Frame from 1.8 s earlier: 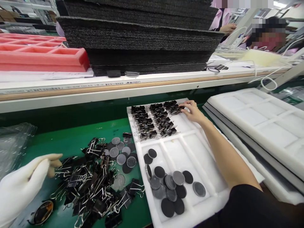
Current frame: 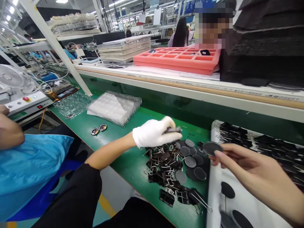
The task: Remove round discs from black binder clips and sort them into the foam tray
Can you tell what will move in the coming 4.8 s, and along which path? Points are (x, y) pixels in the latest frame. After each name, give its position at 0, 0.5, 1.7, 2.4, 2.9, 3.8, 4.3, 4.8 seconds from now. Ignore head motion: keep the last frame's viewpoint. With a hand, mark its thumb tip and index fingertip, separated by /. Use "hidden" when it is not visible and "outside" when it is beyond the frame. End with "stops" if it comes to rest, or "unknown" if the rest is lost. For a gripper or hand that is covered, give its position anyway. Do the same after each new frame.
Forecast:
round metal watch case: (173, 130) (194, 140) hidden (154, 124) hidden hidden hidden hidden
dark round disc: hidden (210, 136) (204, 143) (154, 122) (154, 124) (153, 122) (152, 122) (155, 122)
black binder clip: hidden hidden hidden hidden (171, 115) (160, 120) (160, 123) (161, 123)
left hand: (180, 137)/(172, 129) (202, 146)/(198, 132) (193, 136)/(204, 135) (154, 119)/(154, 119) (155, 127)/(155, 121) (154, 125)/(153, 122) (153, 126)/(152, 120) (155, 126)/(157, 118)

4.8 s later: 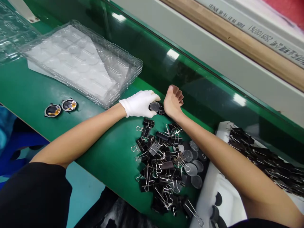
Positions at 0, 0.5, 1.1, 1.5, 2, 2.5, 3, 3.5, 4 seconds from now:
dark round disc: (154, 107) (153, 107) (152, 107) (152, 106) (152, 108) (152, 109) (156, 105) (152, 102) (163, 106)
black binder clip: (161, 109) (160, 109) (151, 105) (146, 103) (146, 105) (149, 109) (151, 104) (149, 101) (158, 105)
black binder clip: hidden hidden (175, 116) (162, 112) (161, 111) (157, 111) (162, 107) (157, 103) (169, 108)
left hand: (154, 113)/(158, 102) (155, 113)/(160, 97) (150, 111)/(156, 97) (149, 112)/(151, 100) (151, 114)/(148, 103) (156, 117)/(151, 106) (159, 109)/(156, 101) (153, 85)/(146, 106) (166, 104)/(159, 105)
right hand: (170, 87)/(166, 88) (173, 83)/(171, 84) (178, 114)/(173, 114) (174, 112)/(164, 114) (161, 86)/(156, 86) (165, 89)/(161, 89) (171, 85)/(161, 86) (160, 107)/(160, 105) (166, 111)/(166, 108)

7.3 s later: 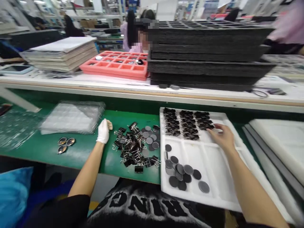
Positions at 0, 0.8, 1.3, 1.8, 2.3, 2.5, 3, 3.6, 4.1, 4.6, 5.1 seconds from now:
round metal watch case: (71, 142) hidden hidden (109, 137) (146, 140) (149, 136) (139, 120) hidden hidden hidden hidden
dark round disc: hidden hidden hidden (169, 152) (153, 138) (153, 135) (140, 119) (121, 120) (122, 121) (123, 123) (125, 121)
left hand: (106, 116)/(111, 121) (83, 144)/(80, 138) (114, 139)/(112, 133) (111, 141)/(109, 134) (149, 144)/(147, 135) (154, 140)/(152, 133) (142, 119)/(141, 119) (120, 118)/(121, 116) (124, 123)/(122, 119) (123, 127)/(123, 123) (125, 125)/(126, 121)

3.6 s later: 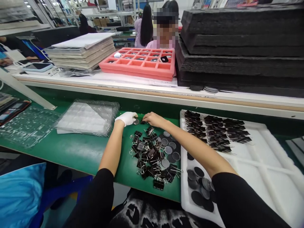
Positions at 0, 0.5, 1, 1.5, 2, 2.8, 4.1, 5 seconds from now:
dark round disc: (136, 122) (138, 124) (139, 125) (141, 124) (140, 125) (141, 126) (136, 124) (137, 125)
black binder clip: (143, 122) (144, 123) (146, 125) (145, 125) (143, 122) (137, 126) hidden (134, 126)
black binder clip: hidden hidden hidden hidden hidden (152, 122) (142, 124) (141, 125)
left hand: (136, 120)/(136, 117) (139, 126)/(137, 121) (138, 130)/(138, 125) (141, 128)/(141, 123) (142, 130)/(140, 119) (137, 129)/(142, 124) (76, 120)/(80, 120) (75, 117)/(76, 123)
right hand: (148, 120)/(142, 123) (147, 110)/(142, 110) (145, 109)/(145, 110) (146, 109)/(146, 110) (150, 109)/(150, 114) (152, 121)/(154, 124) (138, 110)/(140, 110) (140, 110)/(141, 110)

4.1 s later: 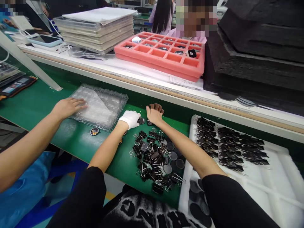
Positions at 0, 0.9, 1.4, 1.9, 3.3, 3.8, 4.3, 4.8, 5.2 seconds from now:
dark round disc: (141, 120) (142, 122) (144, 123) (160, 119) (254, 157) (259, 165) hidden hidden hidden
black binder clip: hidden (139, 123) (141, 123) (157, 120) (254, 158) (257, 168) stops
black binder clip: (149, 122) (147, 123) (150, 123) (166, 121) (264, 161) (268, 169) stops
round metal watch case: hidden hidden hidden hidden hidden (125, 132) (124, 133) (146, 120) (149, 121)
left hand: (81, 107)/(86, 107) (81, 104)/(81, 110) (122, 116)/(124, 115) (156, 110)/(152, 119) (157, 119)/(150, 122) (128, 116)/(129, 113) (125, 136)/(123, 125) (147, 124)/(146, 117) (151, 126)/(150, 112)
right hand: (147, 107)/(149, 107) (149, 106)/(150, 107) (146, 107)/(149, 105) (165, 125)/(164, 123) (261, 164)/(263, 159) (266, 168)/(268, 165) (237, 157)/(234, 147) (175, 140)/(171, 135) (160, 126)/(156, 120)

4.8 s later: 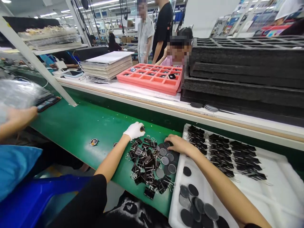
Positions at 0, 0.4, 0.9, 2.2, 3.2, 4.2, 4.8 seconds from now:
dark round disc: hidden (154, 130) (146, 131) (144, 128) (144, 130) (149, 134) (145, 131)
left hand: (143, 133)/(143, 126) (146, 134)/(146, 123) (147, 135)/(147, 123) (148, 129)/(148, 125) (146, 134)/(145, 128) (152, 139)/(147, 133) (150, 134)/(144, 130)
right hand: (168, 147)/(164, 142) (154, 134)/(150, 129) (149, 133)/(145, 130) (153, 131)/(156, 137) (152, 118)/(154, 119) (160, 122)/(161, 122) (155, 122)/(156, 123)

